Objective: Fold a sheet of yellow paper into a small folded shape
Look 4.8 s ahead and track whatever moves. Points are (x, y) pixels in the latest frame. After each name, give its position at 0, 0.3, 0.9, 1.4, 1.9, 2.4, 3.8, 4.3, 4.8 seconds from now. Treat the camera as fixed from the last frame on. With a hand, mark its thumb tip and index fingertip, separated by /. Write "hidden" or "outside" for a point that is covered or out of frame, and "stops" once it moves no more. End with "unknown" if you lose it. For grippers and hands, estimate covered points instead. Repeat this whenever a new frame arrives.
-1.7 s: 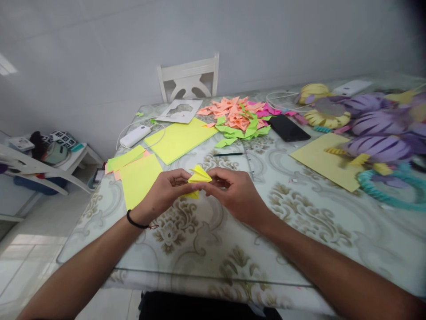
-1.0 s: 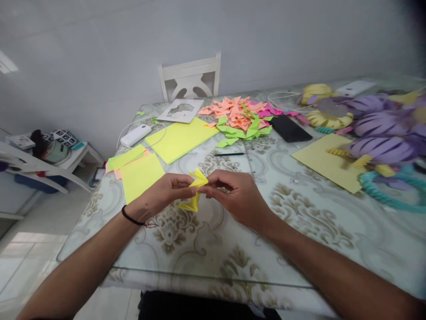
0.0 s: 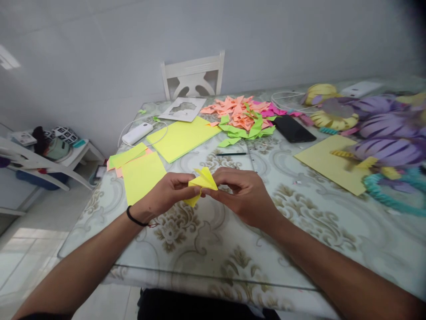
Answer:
small folded yellow paper: (202, 182) (204, 180) (193, 183) (195, 183) (196, 180) (198, 186) (197, 178) (201, 183) (200, 184)
left hand: (207, 190)/(204, 195) (204, 191)/(203, 191) (201, 188)/(197, 186) (203, 187)/(196, 184) (198, 178)/(191, 178) (202, 186)/(195, 183) (202, 181)/(199, 179) (205, 185)/(203, 181) (202, 186)/(205, 179)
right hand: (201, 191)/(208, 196) (202, 188)/(209, 195) (206, 186)/(196, 185) (205, 188)/(198, 191) (208, 183)/(207, 175) (202, 186)/(206, 183) (204, 183)/(204, 184) (204, 178)/(208, 184) (208, 179)/(207, 185)

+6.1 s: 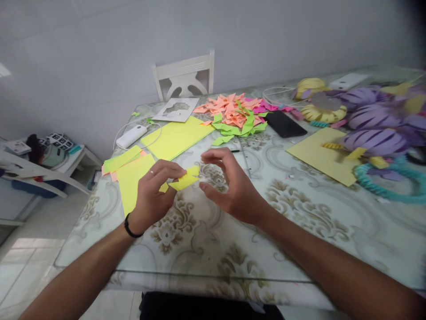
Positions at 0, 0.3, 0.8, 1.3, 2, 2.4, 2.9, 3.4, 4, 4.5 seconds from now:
small folded yellow paper: (186, 179) (191, 173) (191, 174) (190, 177) (190, 183) (191, 187) (190, 188) (190, 187) (192, 182) (191, 183)
left hand: (183, 178)/(186, 179) (182, 181)/(191, 184) (187, 177)/(190, 180) (193, 185)/(185, 195) (196, 189)/(193, 199) (195, 194)/(192, 205) (197, 198)/(194, 205) (194, 190)/(189, 207) (197, 187)/(183, 200) (191, 185)/(182, 197)
right hand: (201, 182)/(202, 163) (195, 177)/(199, 191) (195, 179)/(201, 189) (191, 191)/(201, 189) (190, 191)/(203, 195) (190, 196)/(204, 204) (190, 195)/(211, 202) (191, 189)/(208, 204) (196, 183)/(208, 194) (196, 180)/(199, 181)

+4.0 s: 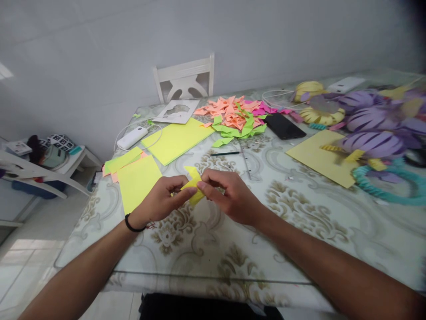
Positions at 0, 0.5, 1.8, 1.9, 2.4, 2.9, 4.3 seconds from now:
small folded yellow paper: (193, 183) (192, 184) (199, 182) (195, 184) (186, 197) (190, 200) (198, 173)
left hand: (198, 188)/(184, 201) (192, 186)/(183, 199) (192, 184)/(192, 191) (188, 181)/(187, 189) (187, 187)/(185, 196) (193, 193)/(188, 203) (196, 183)/(190, 191)
right hand: (197, 184)/(209, 195) (197, 181)/(200, 182) (199, 192)/(203, 187) (196, 196)/(196, 176) (190, 204)/(193, 199) (191, 207)/(198, 200) (197, 181)/(204, 187)

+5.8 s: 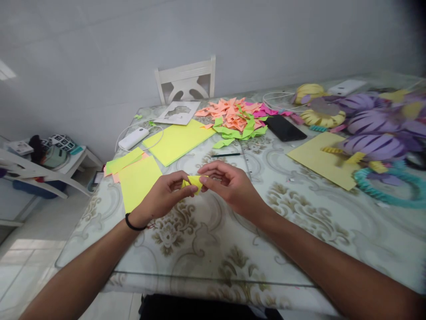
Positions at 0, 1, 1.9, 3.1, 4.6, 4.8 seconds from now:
small folded yellow paper: (194, 182) (191, 194) (188, 183) (181, 203) (193, 187) (193, 192)
left hand: (198, 188)/(194, 190) (199, 186)/(192, 190) (197, 190)/(188, 179) (193, 189)/(185, 195) (192, 185)/(190, 193) (191, 186)/(189, 198)
right hand: (199, 178)/(199, 174) (201, 182)/(197, 189) (203, 188)/(191, 187) (191, 198)/(195, 200) (195, 186)/(202, 196) (194, 192)/(210, 200)

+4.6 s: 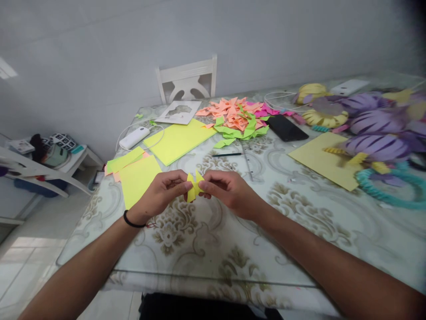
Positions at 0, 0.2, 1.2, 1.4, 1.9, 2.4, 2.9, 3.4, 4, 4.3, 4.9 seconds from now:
small folded yellow paper: (194, 187) (194, 192) (197, 201) (197, 196) (191, 178) (191, 171) (200, 175) (203, 169) (204, 162) (198, 166) (206, 158)
left hand: (193, 184)/(191, 193) (192, 185)/(190, 197) (202, 196)/(198, 196) (203, 198)/(194, 204) (197, 185)/(191, 191) (193, 177)/(185, 186) (197, 185)/(188, 193) (196, 181)/(194, 177) (188, 173)/(184, 164) (175, 162)/(169, 155) (176, 166)/(180, 171)
right hand: (196, 186)/(203, 195) (195, 192)/(211, 199) (198, 190)/(217, 201) (198, 188)/(215, 199) (194, 186)/(204, 196) (205, 175)/(206, 181) (215, 161)/(217, 169) (194, 186)/(194, 175) (201, 171)/(209, 175) (200, 173)/(208, 179) (205, 168)/(210, 175)

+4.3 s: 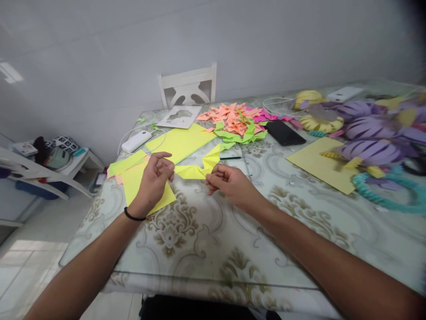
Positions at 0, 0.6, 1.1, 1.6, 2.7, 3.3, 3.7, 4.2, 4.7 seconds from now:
small folded yellow paper: (200, 169) (208, 161) (193, 178) (195, 181) (209, 204) (205, 242) (206, 236) (208, 233) (208, 231)
dark green pen: (230, 158) (230, 158) (230, 158) (230, 158) (224, 168) (238, 244) (226, 250) (226, 243) (224, 239)
left hand: (178, 165)/(172, 158) (179, 169)/(182, 174) (195, 186)/(190, 198) (198, 189)/(192, 201) (203, 207)/(208, 205) (194, 262)/(207, 249) (202, 261)/(212, 251) (206, 262)/(214, 249) (205, 257)/(213, 244)
right hand: (202, 176)/(210, 181) (206, 171)/(211, 177) (195, 189)/(200, 190) (201, 189)/(202, 189) (209, 176)/(215, 177) (222, 237)/(215, 241) (218, 237)/(212, 250) (222, 232)/(222, 248) (221, 233)/(217, 241)

